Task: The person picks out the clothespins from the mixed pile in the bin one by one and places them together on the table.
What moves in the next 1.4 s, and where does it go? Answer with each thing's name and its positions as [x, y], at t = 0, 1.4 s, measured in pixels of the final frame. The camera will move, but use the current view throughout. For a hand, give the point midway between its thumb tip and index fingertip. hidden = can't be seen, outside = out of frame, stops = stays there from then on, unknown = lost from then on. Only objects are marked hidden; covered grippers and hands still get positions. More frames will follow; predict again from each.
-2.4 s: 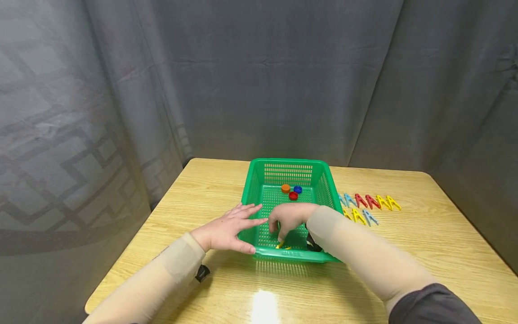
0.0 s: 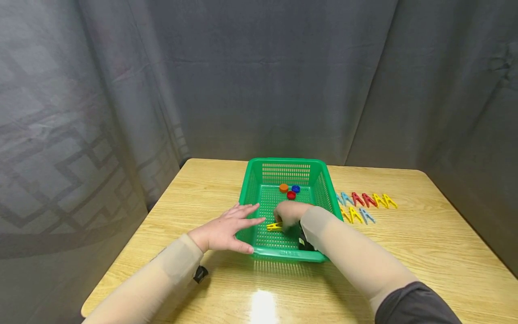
yellow clothespin: [275, 227] [294, 204]
right hand: [285, 230] [305, 209]

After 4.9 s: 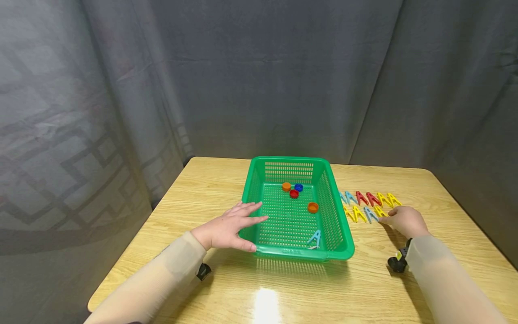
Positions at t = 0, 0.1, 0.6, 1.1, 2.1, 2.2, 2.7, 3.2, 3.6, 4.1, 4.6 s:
gray clothespin: [313, 247] [313, 247] [313, 247] [313, 247] hidden hidden hidden [288, 225] [289, 222] [284, 220] [283, 218]
right hand: [392, 220] [393, 219] [387, 202] [357, 182] [305, 242] [308, 245] [313, 245] [303, 229] [292, 218] [290, 228] [294, 220]

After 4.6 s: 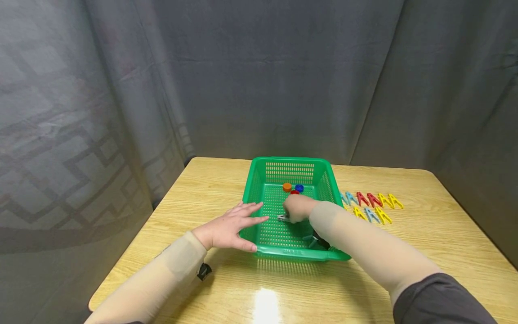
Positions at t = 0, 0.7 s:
gray clothespin: [284, 218] [291, 200]
right hand: [295, 221] [300, 204]

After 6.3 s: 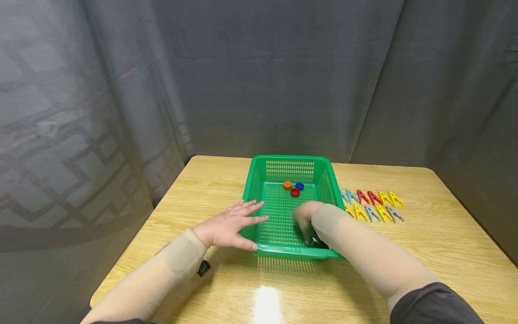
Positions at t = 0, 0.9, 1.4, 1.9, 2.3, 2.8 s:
light blue clothespin: [304, 235] [294, 233] [298, 227] [289, 219] [279, 208] [276, 193]
right hand: [311, 240] [293, 227] [307, 232] [300, 220] [285, 212] [281, 197]

